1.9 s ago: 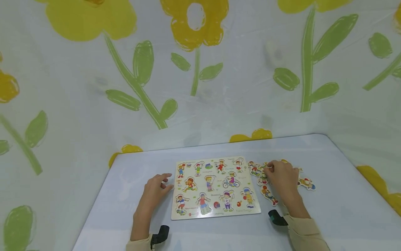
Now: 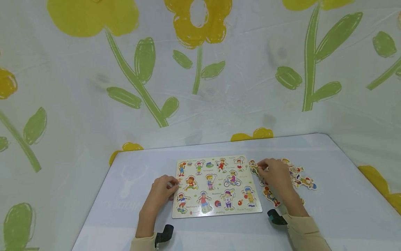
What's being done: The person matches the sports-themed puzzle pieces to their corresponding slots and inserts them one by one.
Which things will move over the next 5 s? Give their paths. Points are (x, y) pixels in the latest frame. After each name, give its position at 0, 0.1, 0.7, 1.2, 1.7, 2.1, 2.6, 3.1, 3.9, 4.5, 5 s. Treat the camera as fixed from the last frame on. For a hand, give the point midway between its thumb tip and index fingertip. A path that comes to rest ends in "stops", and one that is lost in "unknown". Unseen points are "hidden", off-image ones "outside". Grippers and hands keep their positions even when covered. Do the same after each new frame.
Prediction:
running child puzzle piece: (260, 167) (255, 168) (234, 175) (217, 180) (208, 182) (198, 182) (190, 184) stops
right hand: (258, 168) (253, 169) (233, 176) (216, 180) (206, 182) (196, 183) (188, 184) (187, 183) (187, 186) (187, 188) (203, 180)

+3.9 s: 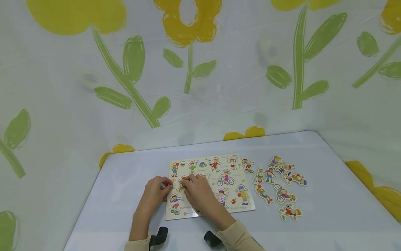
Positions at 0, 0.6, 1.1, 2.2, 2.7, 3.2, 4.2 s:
right hand: (180, 187) (180, 189) (196, 180) (242, 164) (247, 164) stops

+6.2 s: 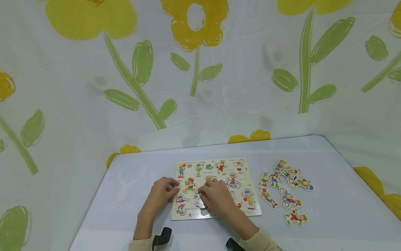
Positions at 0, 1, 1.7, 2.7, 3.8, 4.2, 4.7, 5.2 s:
skateboarding child puzzle piece: (201, 199) (181, 207) stops
right hand: (197, 194) (180, 203) (178, 201) (181, 205) (197, 198) (216, 202) (237, 197) (253, 196)

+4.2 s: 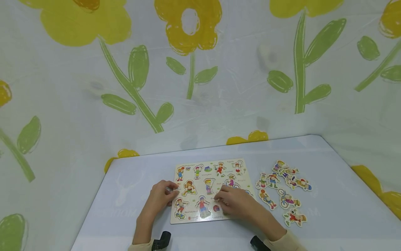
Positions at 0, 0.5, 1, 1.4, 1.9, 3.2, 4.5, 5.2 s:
basketball player puzzle piece: (267, 199) (267, 199) (267, 199) (267, 199) (267, 198) (267, 199) (234, 181) (208, 180)
right hand: (216, 204) (236, 199) (251, 197) (261, 199) (266, 201) (265, 202) (235, 183) (206, 179)

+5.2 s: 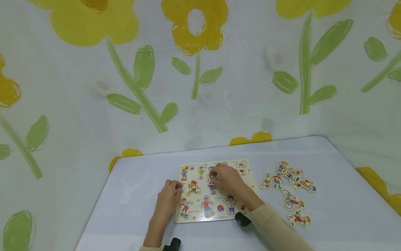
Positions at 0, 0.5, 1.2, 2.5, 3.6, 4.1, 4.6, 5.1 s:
basketball player puzzle piece: (212, 180) (195, 175) (185, 173) stops
right hand: (210, 178) (193, 175) (183, 174) (183, 176) (198, 179) (224, 183) (256, 181) (266, 182)

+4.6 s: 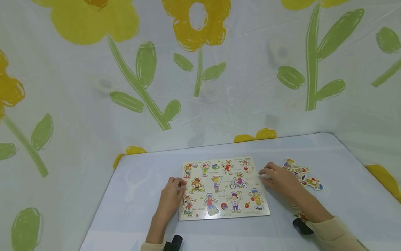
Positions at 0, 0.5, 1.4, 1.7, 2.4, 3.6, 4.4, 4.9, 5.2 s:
green-shirted child puzzle piece: (271, 179) (271, 180) (267, 173) (267, 171) (265, 171) (258, 169) (221, 167) (206, 169) (206, 170)
right hand: (260, 179) (271, 180) (268, 175) (267, 174) (264, 174) (256, 171) (217, 170) (206, 168) (203, 169)

